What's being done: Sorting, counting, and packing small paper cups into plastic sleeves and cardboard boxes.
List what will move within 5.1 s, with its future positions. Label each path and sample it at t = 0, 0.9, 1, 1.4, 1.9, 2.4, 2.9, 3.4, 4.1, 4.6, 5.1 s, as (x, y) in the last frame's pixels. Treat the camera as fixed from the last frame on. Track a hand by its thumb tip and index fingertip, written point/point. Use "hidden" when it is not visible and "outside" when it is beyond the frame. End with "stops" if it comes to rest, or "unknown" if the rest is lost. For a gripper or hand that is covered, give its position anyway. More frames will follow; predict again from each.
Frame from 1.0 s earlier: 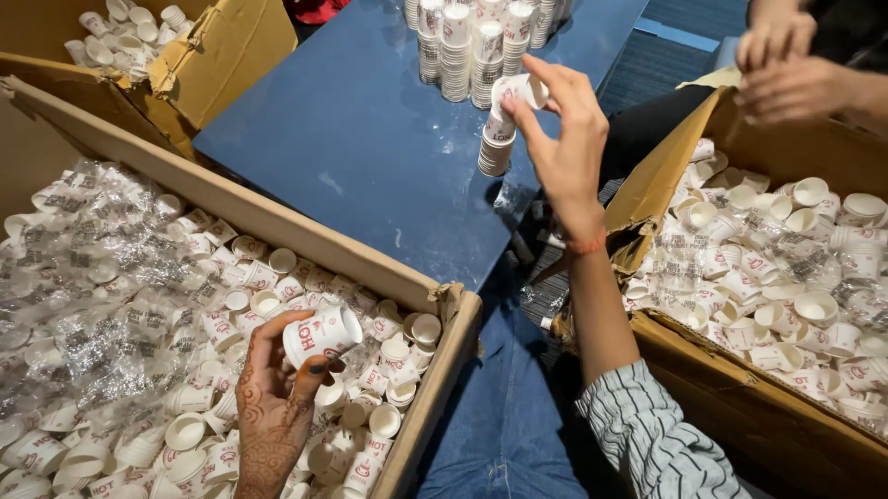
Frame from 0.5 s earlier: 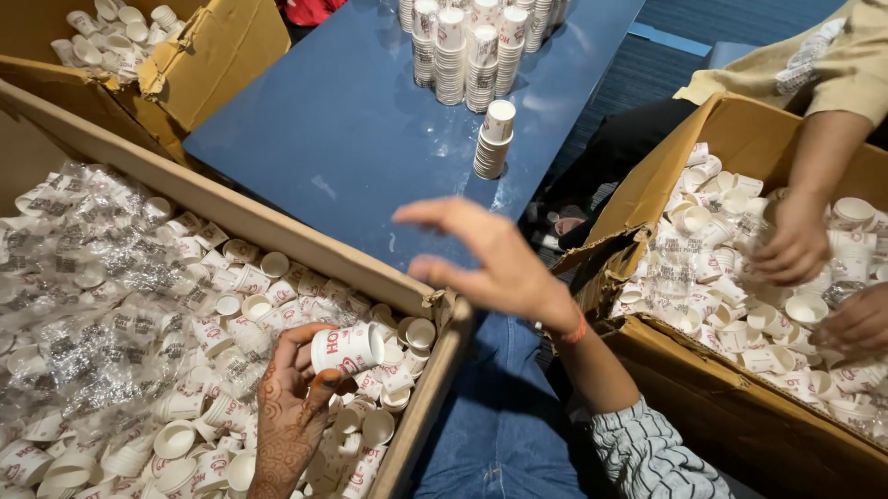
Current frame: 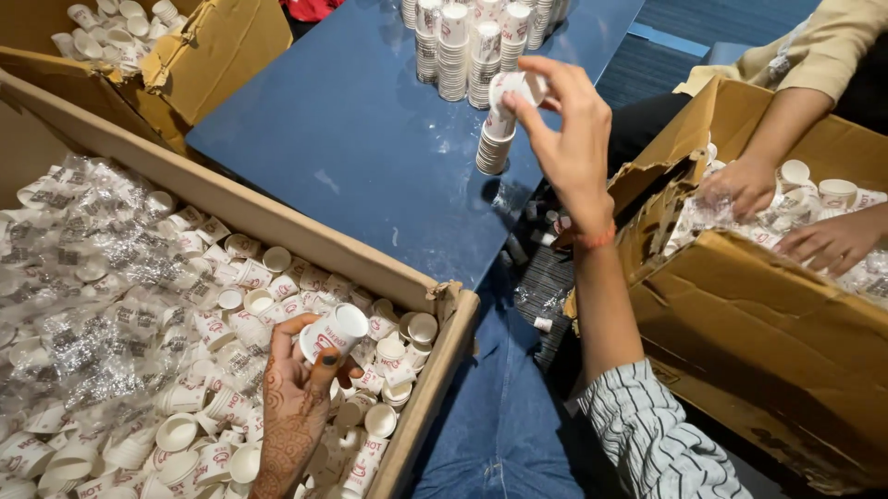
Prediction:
white paper cup with red print: (333, 334) (453, 132) (493, 84) (494, 102) (492, 111) stops
clear plastic sleeve: hidden hidden hidden (327, 340) (327, 340) (327, 340) (322, 344) (319, 331) (463, 276) (498, 58) (495, 84)
left hand: (337, 345)/(325, 320) (345, 336)/(320, 304) (338, 343)/(303, 318) (346, 369)/(316, 357) (351, 374)/(321, 362) (347, 387)/(328, 370) (347, 385)/(326, 360) (338, 343)/(332, 340) (426, 257)/(428, 236) (470, 90)/(475, 73) (470, 138)/(479, 133)
right hand: (502, 103)/(517, 67) (444, 154)/(467, 106) (475, 97)/(504, 57) (470, 134)/(510, 87) (494, 208)/(512, 186) (493, 253)/(501, 235) (540, 294)/(584, 273) (559, 390)/(509, 386) (485, 230)/(482, 216) (520, 91)/(515, 86) (508, 132)/(498, 131)

